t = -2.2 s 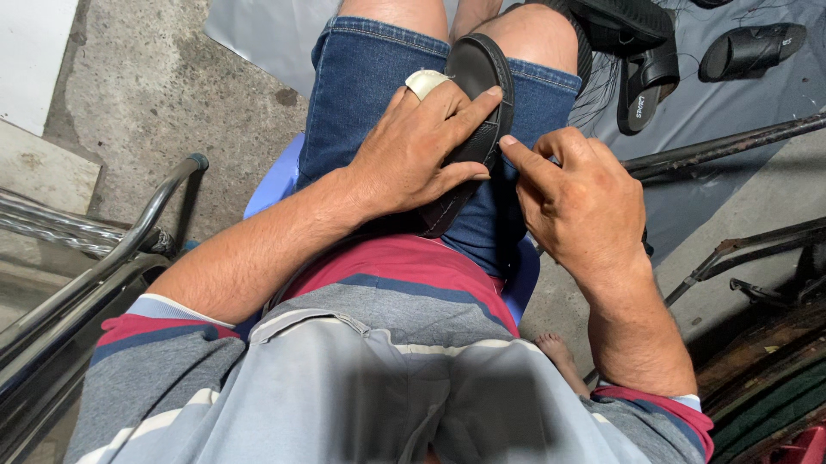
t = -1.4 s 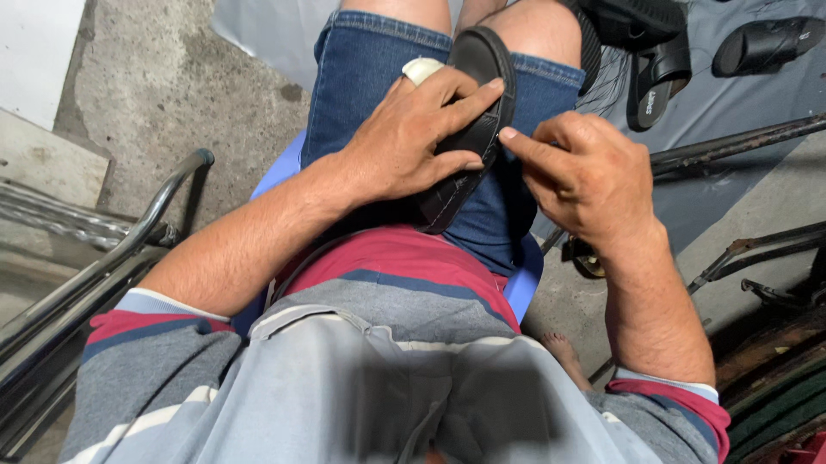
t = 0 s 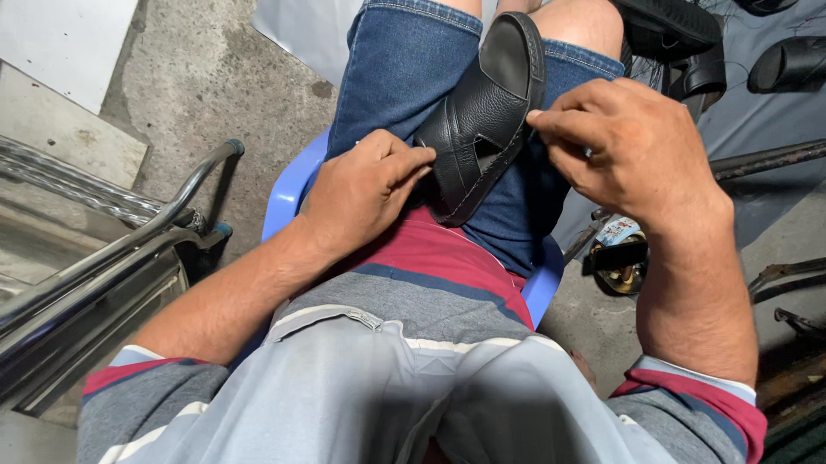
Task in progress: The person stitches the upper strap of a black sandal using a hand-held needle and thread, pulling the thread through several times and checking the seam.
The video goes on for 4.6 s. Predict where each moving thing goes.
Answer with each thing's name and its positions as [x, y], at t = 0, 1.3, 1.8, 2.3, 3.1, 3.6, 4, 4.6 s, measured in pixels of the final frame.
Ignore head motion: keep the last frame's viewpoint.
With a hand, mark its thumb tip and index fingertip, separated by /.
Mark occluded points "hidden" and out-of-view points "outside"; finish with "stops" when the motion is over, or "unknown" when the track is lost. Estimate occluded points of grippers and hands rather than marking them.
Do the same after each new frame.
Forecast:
left hand: [423, 172]/[431, 155] [474, 154]/[455, 132] [470, 156]/[454, 132] [484, 154]/[469, 146] [473, 150]/[452, 140] [480, 158]/[459, 153] [438, 188]/[439, 162] [426, 223]/[423, 204]
right hand: [548, 137]/[531, 121] [541, 97]/[546, 105] [525, 109]/[529, 114] [530, 110]/[527, 111] [528, 119]/[525, 119] [524, 126]/[526, 111] [530, 130]/[538, 111] [514, 143]/[525, 128]

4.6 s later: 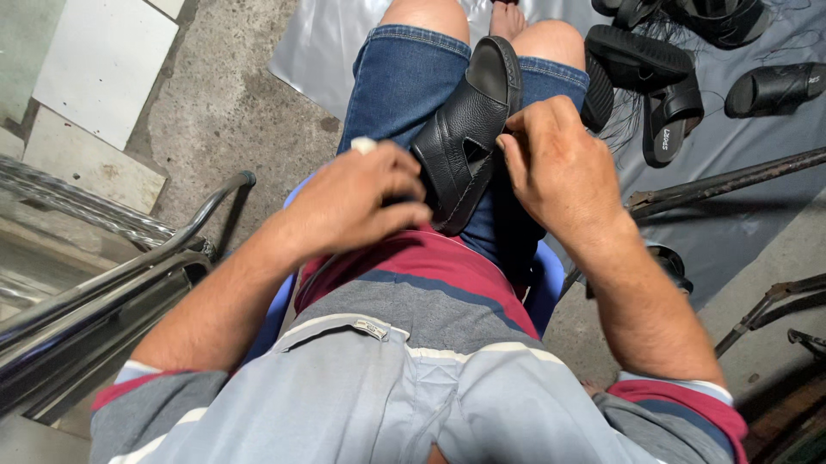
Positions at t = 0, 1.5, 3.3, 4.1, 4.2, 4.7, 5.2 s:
black leather sandal with cut-out strap: [470, 134] [491, 116] [476, 118] [487, 119] stops
left hand: [426, 213]/[423, 198] [487, 142]/[478, 143] [329, 39]/outside [492, 151]/[507, 70] [498, 155]/[509, 67] [502, 154]/[511, 69] [499, 150]/[502, 58]
right hand: [503, 141]/[512, 127] [491, 165]/[514, 167] [548, 187]/[521, 177] [556, 143]/[525, 114] [552, 146]/[526, 117] [532, 134]/[523, 115] [519, 134]/[524, 123]

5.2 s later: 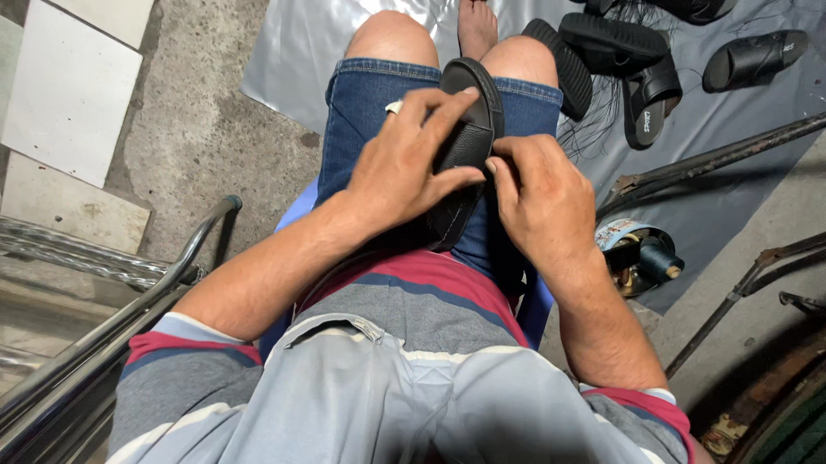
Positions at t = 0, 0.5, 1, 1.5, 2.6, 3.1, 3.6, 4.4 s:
black leather sandal with cut-out strap: [465, 152] [459, 157] [465, 159] [468, 152] [467, 153] [467, 154] [461, 163] [457, 171]
brass-handled stitching needle (awl): hidden hidden hidden hidden [523, 158] hidden hidden [499, 164]
left hand: [477, 178]/[470, 91] [439, 123]/[440, 120] [475, 151]/[484, 141] [477, 151]/[484, 139] [475, 183]/[484, 101] stops
right hand: [495, 162]/[499, 151] [505, 164]/[499, 151] [501, 169]/[492, 145] [518, 175]/[505, 152] [528, 168]/[506, 146] [519, 169]/[502, 145] [492, 163]/[503, 152] [488, 156]/[498, 144]

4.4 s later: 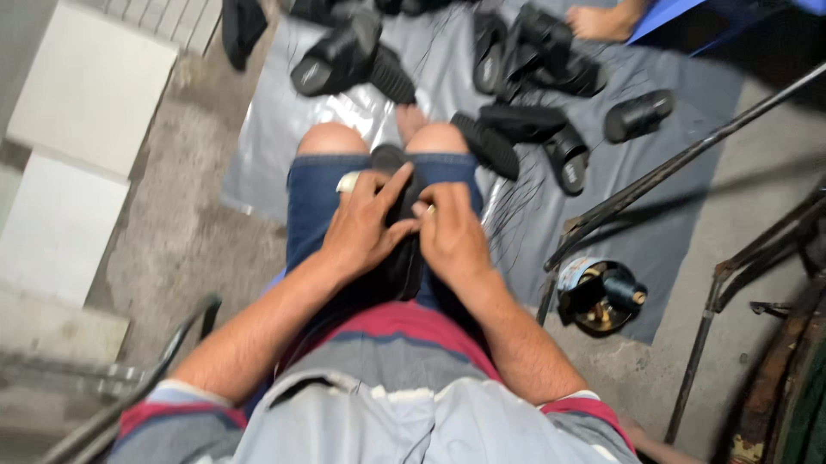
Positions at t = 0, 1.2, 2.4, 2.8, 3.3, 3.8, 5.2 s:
brass-handled stitching needle (awl): [430, 210] [435, 213] [438, 216] [458, 216] [485, 215] [489, 209] [457, 221]
left hand: [414, 224]/[407, 166] [380, 204]/[386, 196] [385, 207]/[420, 170] [384, 205]/[422, 172] [382, 200]/[414, 167] [376, 188]/[388, 172] [406, 211]/[407, 172]
right hand: [419, 205]/[425, 195] [423, 207]/[426, 193] [426, 213]/[424, 197] [507, 224]/[483, 187] [497, 217]/[471, 185] [458, 210]/[468, 173] [430, 224]/[434, 210]

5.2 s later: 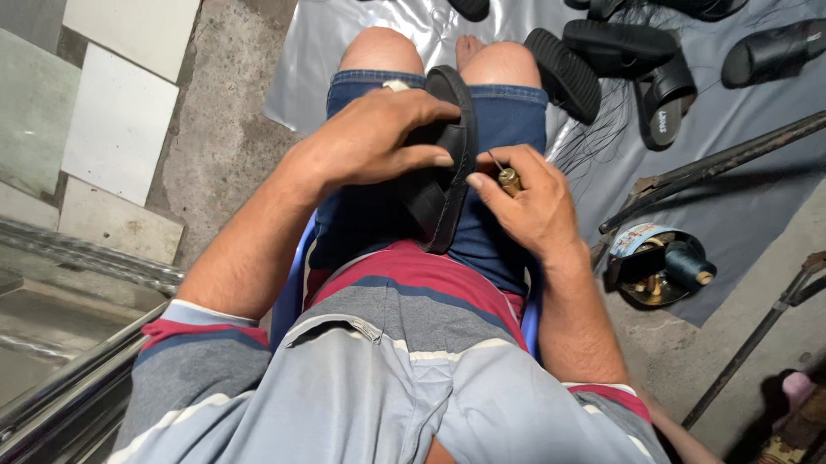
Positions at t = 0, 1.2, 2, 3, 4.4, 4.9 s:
left hand: [449, 160]/[457, 111] [395, 136]/[397, 119] [451, 192]/[456, 126] [449, 178]/[464, 121] [446, 166]/[453, 164] [445, 163]/[446, 168]
right hand: [475, 177]/[483, 161] [484, 177]/[486, 173] [514, 181]/[495, 153] [496, 175]/[476, 149] [465, 158]/[477, 153] [464, 173]/[466, 148]

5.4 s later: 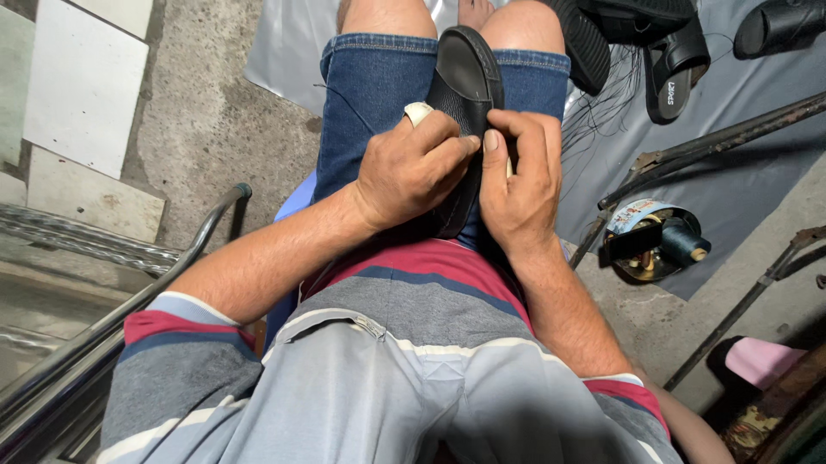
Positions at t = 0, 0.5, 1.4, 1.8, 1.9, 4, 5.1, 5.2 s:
black leather sandal with cut-out strap: [465, 126] [454, 136] [466, 143] [468, 146] [469, 149] [467, 149] [451, 141] [450, 133]
brass-handled stitching needle (awl): [507, 162] [506, 163] [504, 165] [507, 164] [508, 168] hidden [546, 145] [546, 142]
thin black sewing thread: [351, 108] [416, 125] hidden hidden hidden hidden hidden hidden
left hand: [462, 143]/[472, 145] [394, 121]/[399, 116] [461, 110]/[460, 73] [466, 127]/[470, 109] [459, 134]/[474, 118] [436, 164]/[471, 122] [441, 101]/[463, 75] [440, 87]/[465, 73]
right hand: [495, 132]/[492, 112] [496, 152]/[502, 123] [492, 154]/[503, 126] [493, 150]/[501, 125] [494, 153]/[502, 126] outside [505, 130]/[506, 124] [503, 128]/[504, 124]

